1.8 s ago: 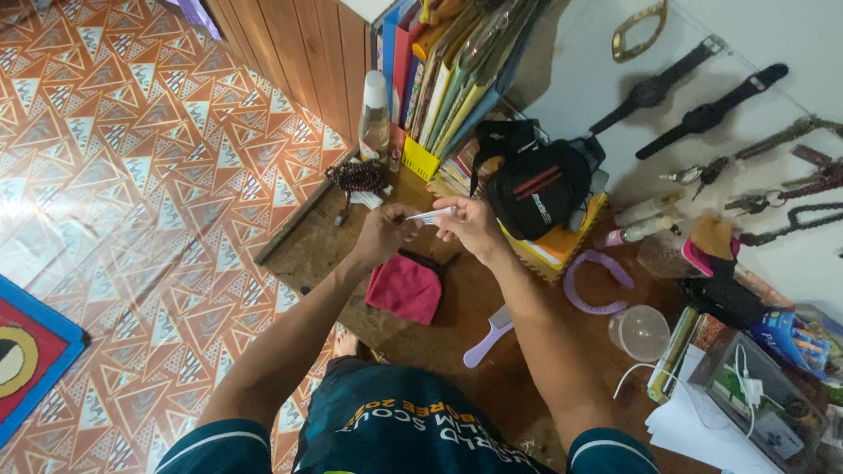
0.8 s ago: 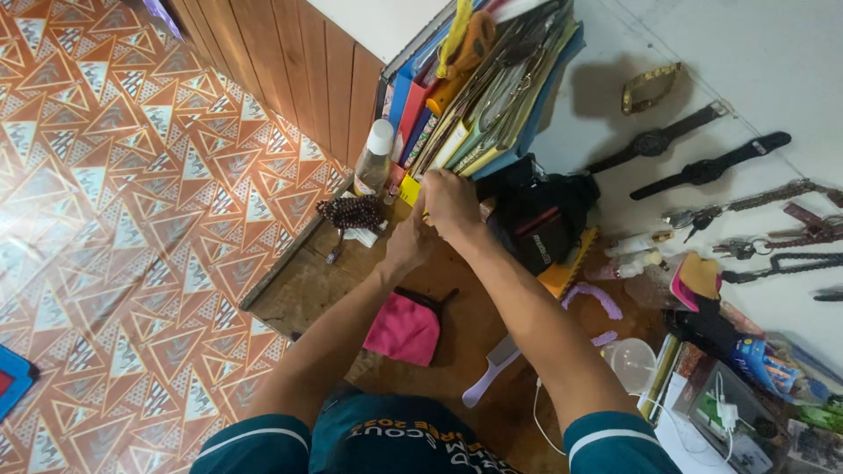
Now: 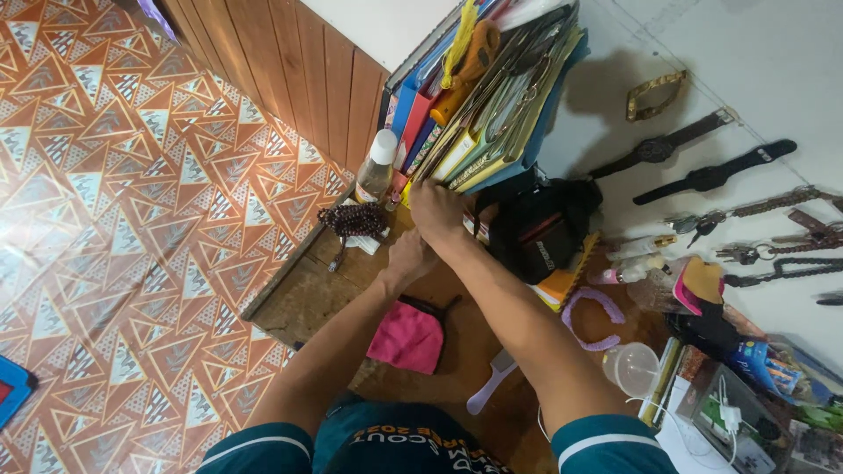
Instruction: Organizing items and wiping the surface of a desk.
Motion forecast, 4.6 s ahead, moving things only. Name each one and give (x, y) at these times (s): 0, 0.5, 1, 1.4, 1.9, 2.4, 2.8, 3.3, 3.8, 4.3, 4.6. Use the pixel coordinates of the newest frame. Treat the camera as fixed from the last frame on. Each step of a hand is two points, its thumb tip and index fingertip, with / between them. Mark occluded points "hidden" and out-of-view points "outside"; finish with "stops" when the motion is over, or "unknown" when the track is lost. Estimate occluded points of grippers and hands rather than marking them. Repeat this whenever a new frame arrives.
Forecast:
pink cloth with black trim: (407, 337) (407, 337) (407, 337) (407, 337) (421, 335) (409, 333) (408, 331) (413, 332) (435, 332) (430, 328) (386, 353)
lavender comb: (494, 379) (494, 379) (494, 379) (494, 379) (494, 379) (510, 373) (514, 359) (578, 310) (595, 328) stops
left hand: (442, 246)/(431, 236) (434, 243)/(427, 228) (433, 242)/(422, 197) (438, 242)/(420, 199) (428, 358)/(430, 324) (442, 392)/(438, 339) (443, 379)/(435, 335) (447, 372)/(432, 329) (423, 349)/(399, 315) (309, 341)/(265, 311) (316, 340)/(269, 297)
right hand: (420, 191)/(423, 189) (422, 195)/(426, 189) (435, 199)/(435, 191) (437, 202)/(431, 186) (533, 335)/(535, 331) (507, 381)/(527, 376) (519, 371)/(525, 363) (583, 321)/(588, 314) (506, 357)/(516, 338) (397, 364)/(412, 312) (377, 378)/(373, 356)

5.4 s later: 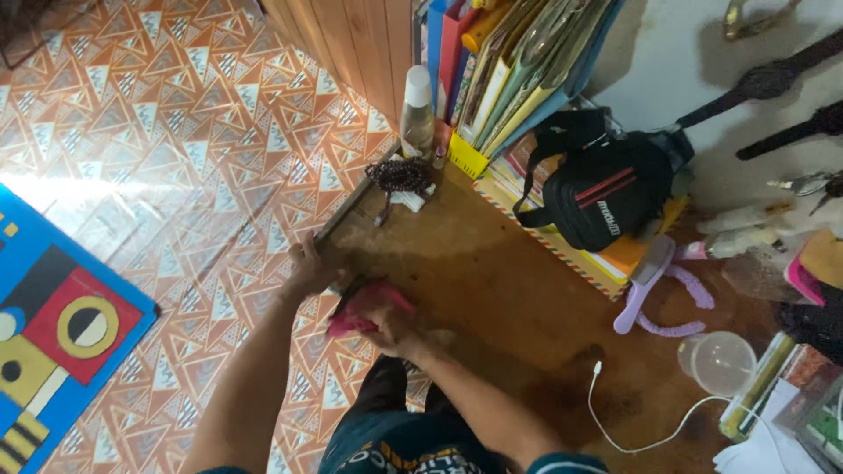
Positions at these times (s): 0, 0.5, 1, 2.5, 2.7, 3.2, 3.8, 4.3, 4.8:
pink cloth with black trim: (367, 309) (415, 258) (361, 283) (452, 328) (503, 284) (510, 297) (444, 264) (553, 338) (517, 311)
left hand: (343, 274)/(307, 231) (341, 265)/(309, 232) (331, 250)/(312, 235) (366, 259)/(370, 243) (383, 269)/(389, 254) (503, 320)/(501, 273) (464, 269)/(452, 233) (557, 357)/(571, 321) (524, 306)/(512, 269)
right hand: (365, 327)/(356, 312) (400, 277)/(405, 256) (361, 293)/(358, 264) (458, 318)/(454, 322) (500, 285)/(496, 283) (550, 336)/(556, 319) (608, 394)/(647, 373) (616, 403)/(650, 373) (625, 419)/(650, 378)

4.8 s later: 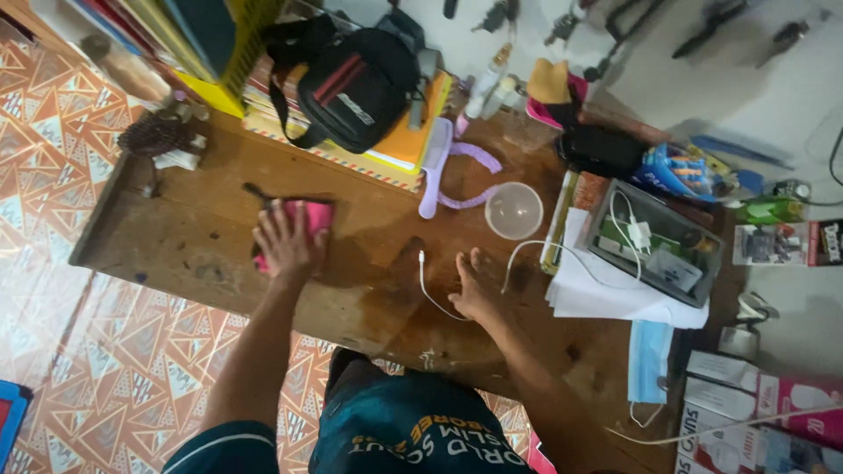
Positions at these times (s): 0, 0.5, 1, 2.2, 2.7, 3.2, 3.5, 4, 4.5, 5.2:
pink cloth with black trim: (294, 233) (336, 287) (343, 266) (365, 243) (371, 248) stops
white charger with cable: (639, 234) (639, 234) (641, 235) (594, 227) (577, 250) (579, 251) (595, 255) (617, 242) (618, 242) (605, 267)
left hand: (323, 230)/(299, 199) (354, 290)/(341, 256) (364, 264)/(340, 230) (381, 262)/(373, 229) (462, 246)/(461, 230) (557, 244)/(556, 240) (587, 244)/(589, 247) (628, 280)/(632, 280) (628, 287)/(626, 293) (610, 291)/(602, 290)
right hand: (450, 296)/(462, 253) (466, 289)/(471, 260) (657, 235)/(657, 230) (605, 240)/(623, 224) (574, 268)/(593, 254) (599, 275)/(612, 256) (630, 281)/(630, 253) (655, 261)/(663, 239) (676, 263)/(673, 241) (671, 293)/(655, 265)

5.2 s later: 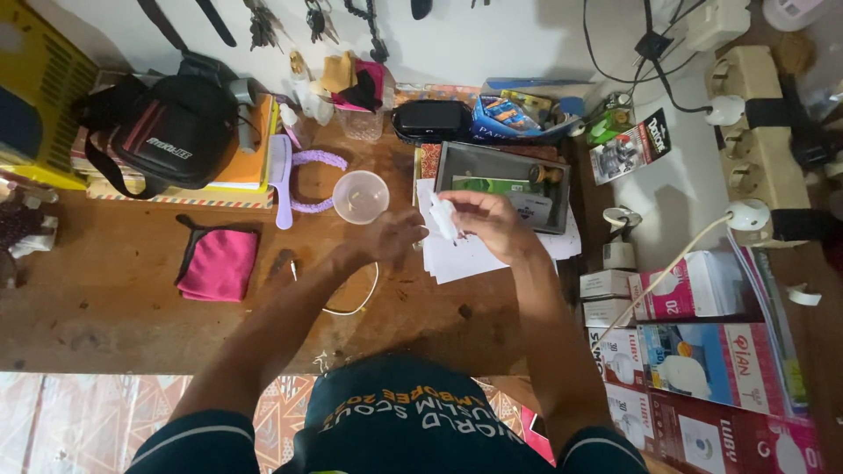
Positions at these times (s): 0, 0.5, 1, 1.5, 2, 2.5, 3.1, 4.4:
white charger with cable: (444, 217) (447, 210) (454, 188) (442, 200) (431, 219) (443, 194) (443, 196) (436, 201)
left hand: (424, 233)/(422, 235) (422, 201)/(429, 197) (441, 224)/(448, 220) (429, 231)/(431, 233) (404, 204)/(401, 198) (427, 216)/(435, 203) (438, 239)/(443, 239) (412, 200)/(418, 187)
right hand: (454, 216)/(442, 196) (448, 224)/(445, 200) (457, 188)/(460, 175) (456, 192)/(449, 180) (435, 223)/(431, 206) (447, 201)/(452, 181) (456, 196)/(455, 178) (444, 210)/(444, 189)

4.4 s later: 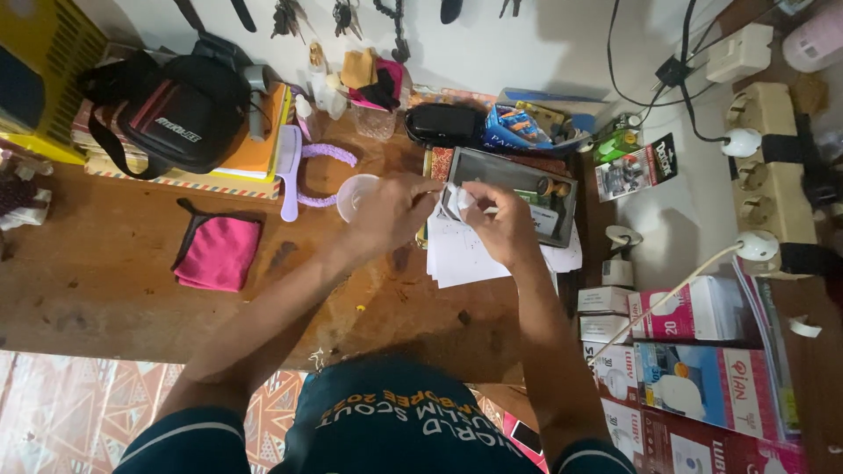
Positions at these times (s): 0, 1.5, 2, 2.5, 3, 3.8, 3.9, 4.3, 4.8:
white charger with cable: (456, 201) (444, 218) (446, 223) (453, 205) (461, 190) (457, 200) (456, 203) stops
left hand: (434, 198)/(440, 186) (438, 239)/(442, 231) (425, 202)/(422, 197) (431, 210)/(441, 184) (447, 240)/(447, 234) (434, 231)/(437, 219) (432, 230)/(436, 216) (420, 218)/(424, 208) (426, 203)/(417, 182)
right hand: (462, 211)/(463, 190) (461, 219)/(450, 198) (456, 231)/(449, 206) (458, 207)/(462, 189) (468, 199)/(471, 173) (477, 198)/(463, 179) (475, 200)/(463, 182) (476, 205)/(461, 185) (473, 208)/(457, 189)

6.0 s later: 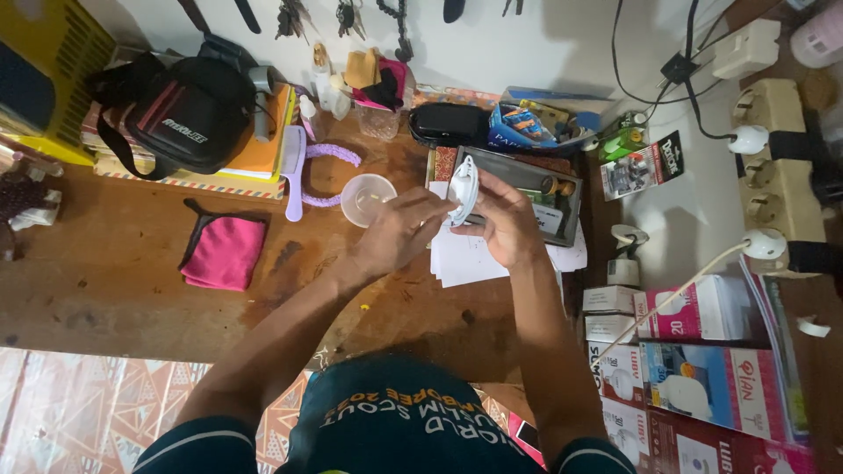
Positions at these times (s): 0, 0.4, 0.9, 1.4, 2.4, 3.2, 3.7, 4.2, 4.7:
white charger with cable: (462, 191) (462, 190) (470, 186) (457, 195) (495, 211) (691, 175) (825, 66) (781, 88) (801, 73)
left hand: (441, 222)/(455, 204) (442, 219)/(453, 201) (432, 208)/(433, 189) (415, 188)/(417, 173) (493, 212)/(505, 195) (638, 188)/(656, 145) (503, 151)/(514, 140) (442, 148)/(452, 141) (425, 147)/(435, 139)
right hand: (476, 194)/(468, 171) (474, 194)/(470, 172) (482, 186)/(478, 166) (473, 195)/(464, 171) (497, 215)/(503, 183) (703, 185)/(702, 159) outside (794, 87)/(825, 75) (833, 52)/outside

